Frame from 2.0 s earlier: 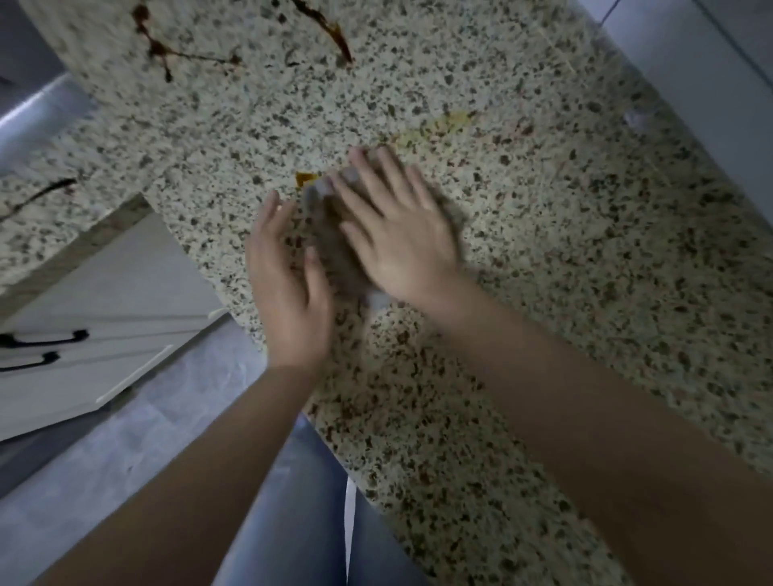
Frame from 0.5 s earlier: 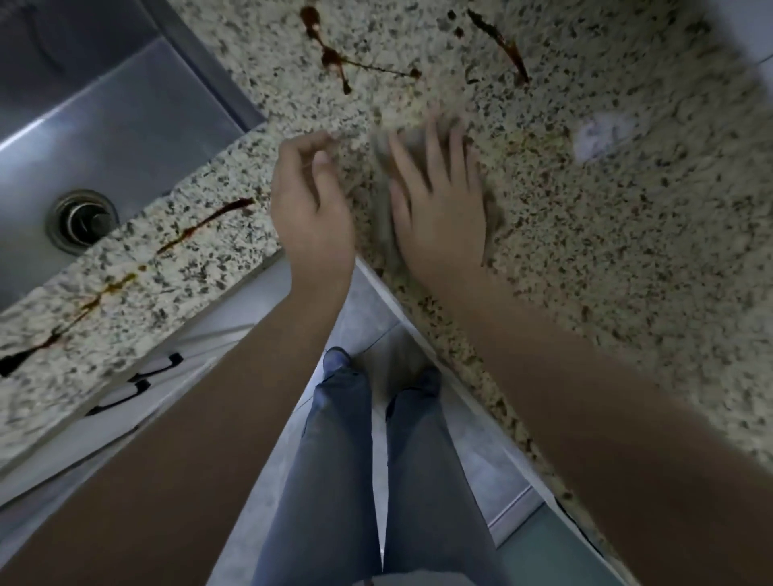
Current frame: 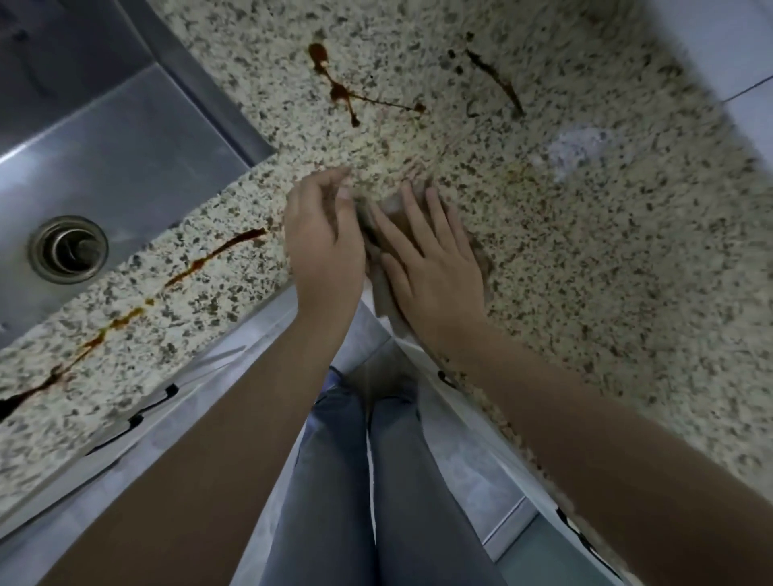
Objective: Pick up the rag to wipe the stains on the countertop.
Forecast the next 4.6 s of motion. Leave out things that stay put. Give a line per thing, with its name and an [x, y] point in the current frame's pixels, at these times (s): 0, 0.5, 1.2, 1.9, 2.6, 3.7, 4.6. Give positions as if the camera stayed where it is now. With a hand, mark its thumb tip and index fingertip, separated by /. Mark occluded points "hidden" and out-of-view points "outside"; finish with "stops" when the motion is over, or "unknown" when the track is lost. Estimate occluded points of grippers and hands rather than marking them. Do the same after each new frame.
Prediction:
gray cleaning rag: [417, 248] [417, 229] [618, 166] [581, 187] [573, 83] [302, 76] [232, 28]
left hand: [338, 190]/[346, 180] [358, 219]/[356, 210] [476, 203]/[491, 191] [505, 198]/[513, 186] [519, 170]/[516, 172] [201, 73]/[206, 50] [146, 21]/[179, 30]
right hand: [387, 247]/[380, 202] [392, 223]/[382, 181] [615, 130]/[630, 105] [565, 170]/[572, 132] [563, 55]/[568, 23] [253, 52]/[243, 2] [192, 13]/outside

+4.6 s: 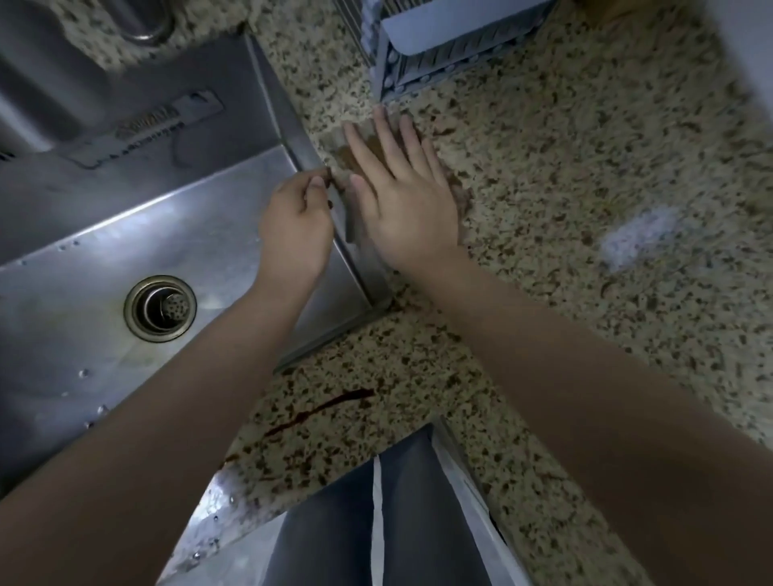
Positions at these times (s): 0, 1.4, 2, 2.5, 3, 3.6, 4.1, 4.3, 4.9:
gray cleaning rag: [389, 181] [574, 215] [594, 246] [627, 333] [671, 431] [681, 480] [593, 583] outside outside
left hand: [315, 176]/[338, 175] [486, 178]/[485, 154] [437, 179]/[470, 160] [439, 229]/[478, 209] [513, 333]/[549, 302] [495, 534]/[515, 510] [553, 572]/[559, 570] outside outside
right hand: [358, 170]/[356, 124] [543, 212]/[534, 168] [574, 221]/[569, 184] [617, 309]/[620, 272] [649, 409]/[646, 366] [669, 470]/[686, 424] [613, 553]/[552, 573] outside outside

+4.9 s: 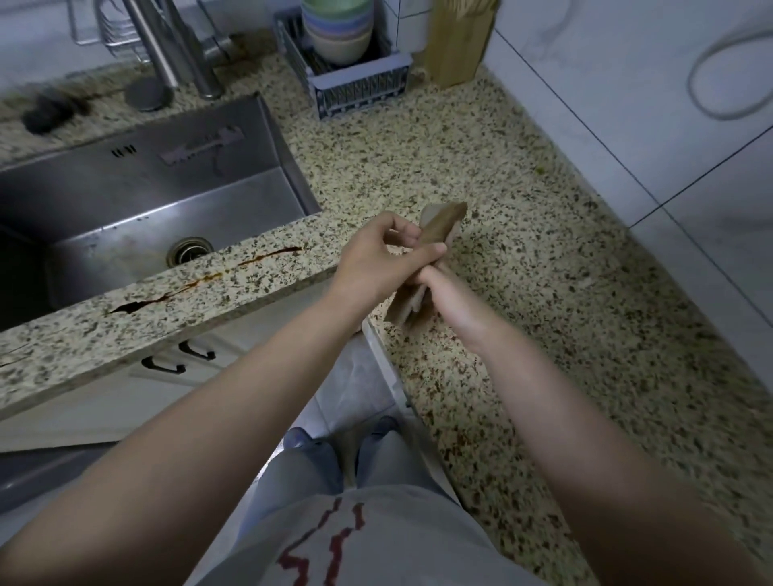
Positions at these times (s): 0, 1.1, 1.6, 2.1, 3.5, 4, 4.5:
gray cleaning rag: [425, 256] [445, 253] [431, 282] [432, 268] [425, 328] [394, 287] [395, 292]
left hand: [441, 243]/[421, 237] [448, 209]/[449, 239] [409, 219]/[444, 227] [393, 237]/[403, 244] [357, 303]/[359, 302] [324, 297]/[331, 292] [343, 289]/[353, 282]
right hand: [401, 263]/[394, 232] [473, 167]/[470, 141] [484, 256]/[418, 283] [456, 267]/[483, 212] [403, 327]/[436, 304] [372, 291]/[394, 267] [373, 297]/[386, 271]

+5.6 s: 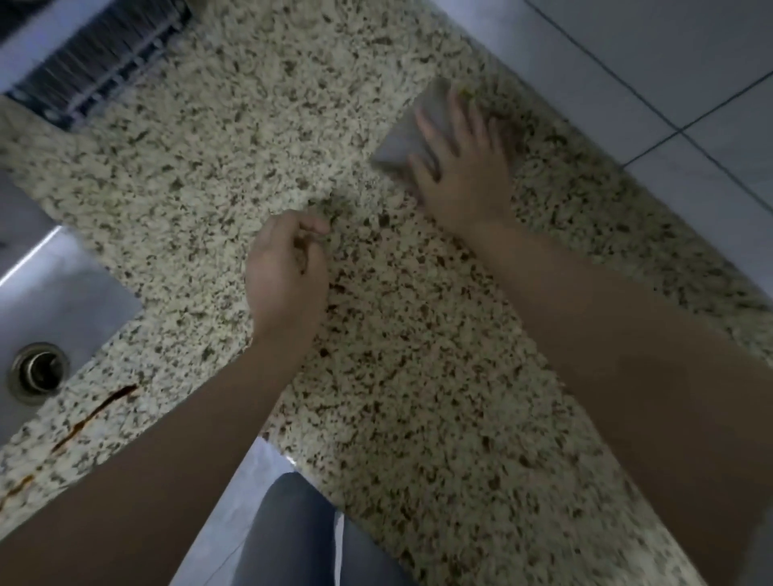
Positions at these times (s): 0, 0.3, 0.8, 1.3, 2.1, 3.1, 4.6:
gray cleaning rag: [437, 139] [384, 185] [308, 220] [229, 222] [96, 209] [119, 184] [336, 36]
left hand: [300, 243]/[322, 227] [297, 235]/[318, 217] [144, 268]/[163, 245] [95, 277]/[97, 254] [29, 236]/[62, 228] outside [168, 172]/[177, 150]
right hand: [416, 149]/[425, 104] [348, 206]/[347, 157] [278, 238]/[275, 190] [198, 243]/[198, 191] [74, 234]/[62, 184] [99, 194]/[100, 150] [315, 32]/outside

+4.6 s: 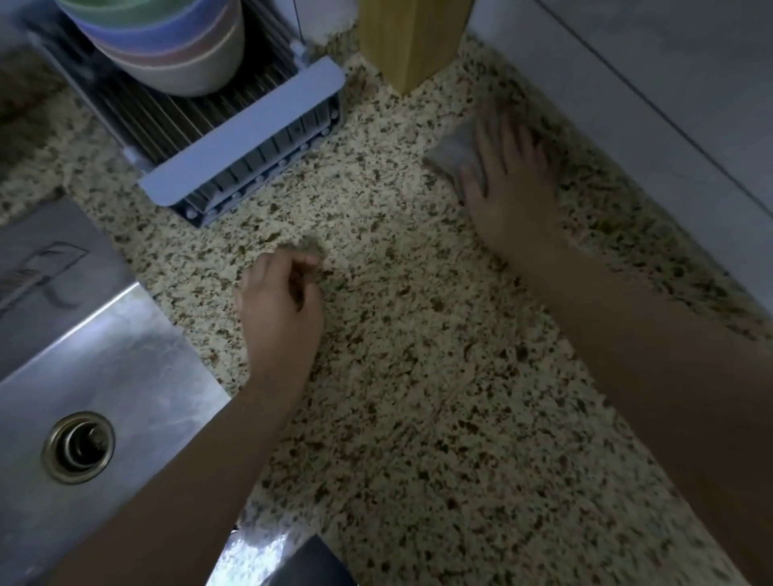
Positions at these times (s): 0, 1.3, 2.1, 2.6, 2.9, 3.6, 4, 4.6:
gray cleaning rag: [486, 160] [545, 356] [444, 427] [443, 443] [440, 447] [386, 424] [426, 374] [400, 388]
left hand: [302, 284]/[316, 262] [259, 407]/[294, 377] [366, 449]/[370, 407] [370, 445]/[368, 446] [338, 463]/[342, 427] [291, 546]/[296, 504] [276, 573]/[284, 535] [275, 575]/[282, 538]
right hand: [470, 157]/[493, 114] [513, 345]/[545, 303] [401, 450]/[417, 390] [440, 377]/[452, 386] [401, 432]/[409, 363] [344, 421]/[356, 348] [387, 356]/[401, 295] [365, 369]/[393, 346]

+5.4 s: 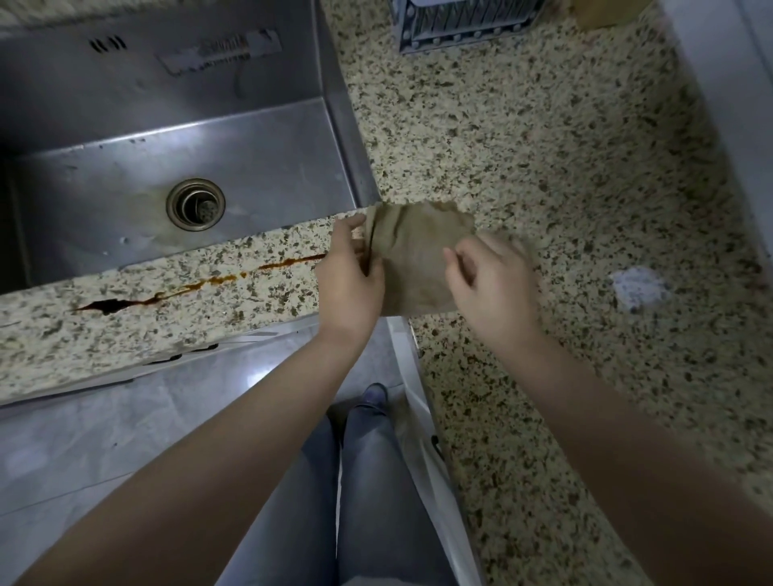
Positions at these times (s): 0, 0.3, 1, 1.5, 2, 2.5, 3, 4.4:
gray cleaning rag: [432, 256] [405, 247] [297, 262] [193, 295] [58, 328] outside outside outside
left hand: [372, 260]/[363, 223] [315, 258]/[310, 214] [183, 280]/[188, 243] [47, 332]/[55, 294] outside outside outside outside
right hand: [454, 250]/[456, 257] [360, 246]/[403, 194] [261, 254]/[291, 209] [150, 287]/[181, 240] [6, 330]/[40, 276] outside outside outside

